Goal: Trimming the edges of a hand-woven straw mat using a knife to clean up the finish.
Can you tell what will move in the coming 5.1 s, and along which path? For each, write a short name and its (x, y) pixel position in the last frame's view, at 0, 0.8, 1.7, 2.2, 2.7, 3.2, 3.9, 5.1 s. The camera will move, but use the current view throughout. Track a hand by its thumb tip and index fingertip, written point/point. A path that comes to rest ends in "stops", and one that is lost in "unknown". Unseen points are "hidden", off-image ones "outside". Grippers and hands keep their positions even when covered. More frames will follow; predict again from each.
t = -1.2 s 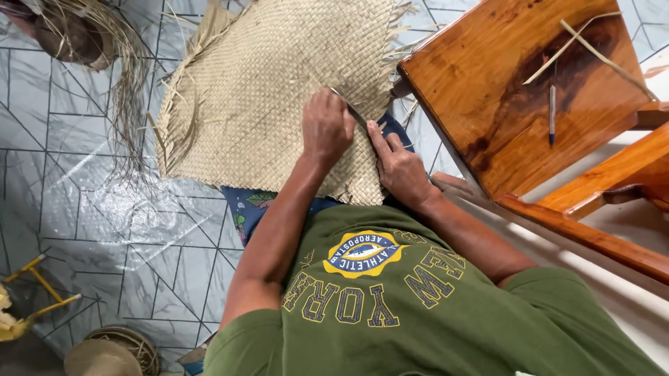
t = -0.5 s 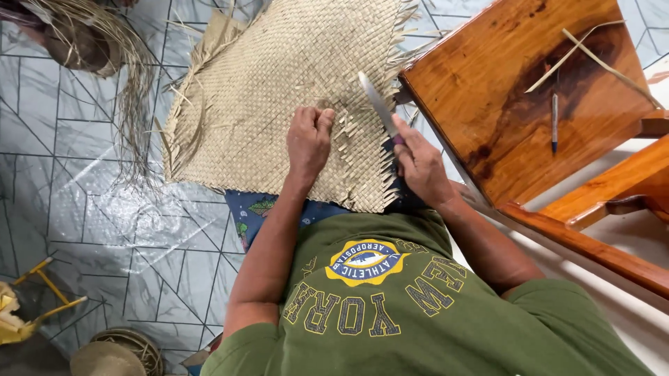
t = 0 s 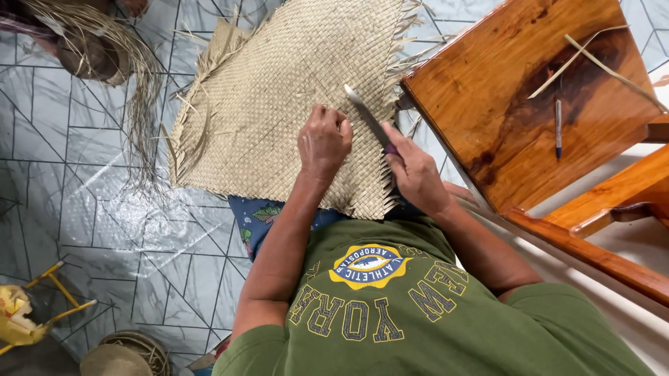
knife with purple handle: (373, 124) (364, 128) (385, 111) (407, 62) (408, 61) (409, 59) (415, 33) (427, 5)
woven straw mat: (293, 110) (292, 110) (288, 108) (290, 118) (289, 123) (289, 122) (291, 117) (294, 128)
left hand: (342, 122)/(341, 124) (344, 117)/(339, 119) (343, 98)/(311, 74) (396, 183)/(392, 162) (309, 71)/(275, 39) (343, 123)/(340, 104) (311, 179)/(311, 174) (346, 195)/(345, 170)
right hand: (388, 151)/(381, 120) (380, 155)/(371, 128) (400, 143)/(397, 113) (382, 108)/(403, 90) (387, 116)/(401, 93) (388, 114)/(407, 91) (397, 87)/(411, 62) (404, 78)/(422, 43)

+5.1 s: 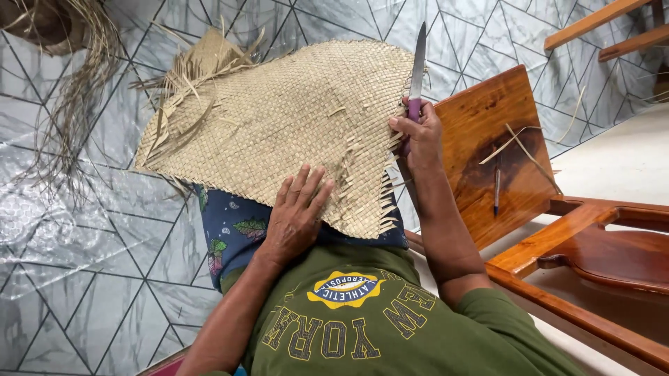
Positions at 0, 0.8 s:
left hand: (320, 207)/(333, 179) (313, 210)/(324, 198)
right hand: (389, 121)/(406, 101) (402, 93)/(404, 87)

